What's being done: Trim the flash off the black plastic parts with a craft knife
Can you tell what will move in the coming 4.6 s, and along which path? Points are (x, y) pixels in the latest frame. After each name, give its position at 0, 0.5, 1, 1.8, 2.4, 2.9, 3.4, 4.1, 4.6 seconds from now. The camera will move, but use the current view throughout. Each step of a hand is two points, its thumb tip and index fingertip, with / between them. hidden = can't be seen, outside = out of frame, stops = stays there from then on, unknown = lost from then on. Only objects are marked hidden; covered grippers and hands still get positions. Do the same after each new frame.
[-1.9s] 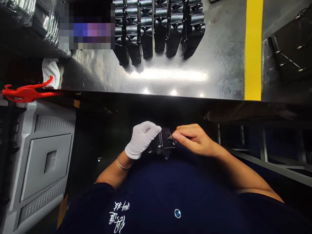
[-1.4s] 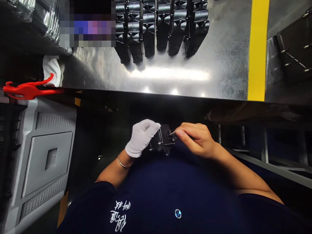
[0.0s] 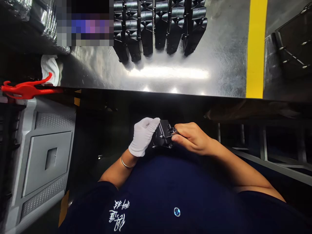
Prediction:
black plastic ribbed part: (163, 134) (159, 131) (158, 132) (164, 131) (158, 115) (225, 39) (219, 22) stops
black plastic ribbed part: (292, 52) (292, 52) (292, 52) (292, 52) (292, 52) (292, 52) (301, 50) (170, 106) (165, 111)
slim craft knife: (174, 133) (175, 122) (170, 125) (173, 128) (176, 130) (253, 20) hidden hidden (177, 80)
left hand: (161, 117)/(156, 128) (157, 113)/(156, 122) (155, 113)/(155, 123) (156, 115)/(154, 120) (146, 97)/(152, 103) (155, 113)/(156, 112) (163, 117)/(161, 116) (173, 103)/(172, 99) (163, 116)/(163, 104)
right hand: (173, 137)/(182, 141) (177, 122)/(176, 126) (172, 126)/(172, 132) (180, 143)/(182, 150) (162, 133)/(166, 116) (231, 26)/(242, 22) outside (189, 101)/(191, 98) (180, 83)/(176, 85)

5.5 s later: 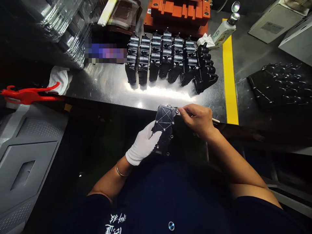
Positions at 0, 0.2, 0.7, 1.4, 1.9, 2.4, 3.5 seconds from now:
slim craft knife: (179, 109) (178, 111) (177, 109) (176, 121) (177, 120) (177, 120) (177, 128)
right hand: (179, 108)/(181, 113) (179, 110)/(182, 115) (178, 108)/(181, 114) (178, 121)/(182, 125) (177, 120)/(183, 123) (178, 121)/(180, 126) (179, 127)/(180, 131)

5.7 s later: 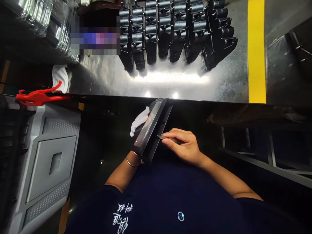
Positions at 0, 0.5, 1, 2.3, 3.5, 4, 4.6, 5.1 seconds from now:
black plastic ribbed part: (153, 130) (151, 129) (145, 128) (123, 133) (141, 108) (160, 116) (159, 141) (168, 154)
slim craft knife: (162, 137) (165, 124) (187, 124) (166, 125) (175, 129) (174, 124) (187, 122) (202, 99)
left hand: (147, 125)/(146, 117) (146, 123)/(145, 114) (153, 129)/(152, 122) (158, 119)/(139, 104) (148, 116)/(141, 103) (169, 129)/(158, 104) (156, 148)/(165, 122) (161, 153)/(177, 139)
right hand: (163, 137)/(161, 137) (165, 127)/(163, 127) (174, 124)/(174, 114) (166, 129)/(165, 128) (175, 131)/(172, 129) (175, 123)/(172, 123) (190, 126)/(188, 125) (198, 107)/(197, 108)

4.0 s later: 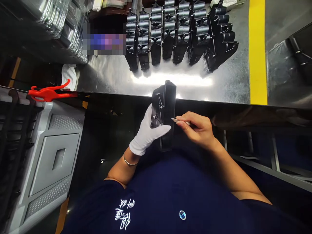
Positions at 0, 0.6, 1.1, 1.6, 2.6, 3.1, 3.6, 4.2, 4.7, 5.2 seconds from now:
black plastic ribbed part: (164, 114) (162, 137) (170, 150) (168, 133) (170, 122) (169, 125) (171, 126) (171, 126) (170, 132) (177, 142)
slim craft knife: (176, 121) (190, 120) (204, 97) (189, 111) (187, 118) (188, 123) (192, 128) (192, 129) (190, 129) (194, 135)
left hand: (172, 125)/(162, 102) (159, 143)/(168, 120) (164, 148)/(179, 137) (168, 146)/(171, 118) (171, 130)/(162, 112) (169, 136)/(161, 116) (170, 139)/(165, 117) (170, 139)/(163, 117) (168, 138)/(163, 124) (167, 144)/(175, 135)
right hand: (178, 121)/(175, 121) (192, 122)/(191, 123) (200, 104)/(199, 106) (189, 112)/(186, 120) (183, 123)/(183, 128) (183, 131)/(193, 128) (184, 135)/(200, 135) (184, 135)/(198, 136) (192, 127)/(194, 134) (194, 136)/(204, 143)

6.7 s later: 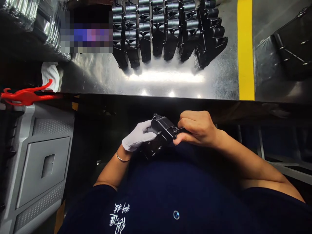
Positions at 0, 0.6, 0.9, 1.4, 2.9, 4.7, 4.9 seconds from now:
black plastic ribbed part: (160, 136) (165, 131) (168, 108) (154, 125) (151, 125) hidden (162, 135)
slim craft knife: (180, 129) (177, 131) (202, 113) (174, 115) (175, 141) (201, 119) (205, 122)
left hand: (158, 135)/(162, 127) (163, 139)/(164, 123) (140, 115)/(129, 103) (151, 123)/(156, 117) (153, 137)/(153, 117) unknown
right hand: (171, 141)/(183, 132) (168, 137)/(170, 130) (186, 110)/(185, 111) (176, 118)/(168, 113) (178, 157)/(179, 147) (186, 132)/(186, 106) (186, 133)/(184, 113)

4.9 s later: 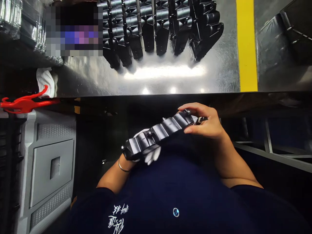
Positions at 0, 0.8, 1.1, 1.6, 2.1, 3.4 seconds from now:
black plastic ribbed part: (158, 135) (147, 121) (140, 121) (146, 127) (147, 128) (147, 123)
slim craft knife: (200, 120) (168, 119) (162, 116) (167, 137) (167, 127) (168, 115)
left hand: (157, 131)/(158, 144) (148, 126)/(151, 114) (140, 124)/(141, 114) (148, 140)/(151, 128) (151, 130)/(153, 126) (143, 124)/(145, 115)
right hand: (181, 132)/(178, 111) (168, 120)/(168, 124) (161, 115)/(168, 119) (161, 155)/(173, 142) (163, 136)/(174, 134) (171, 115)/(164, 121)

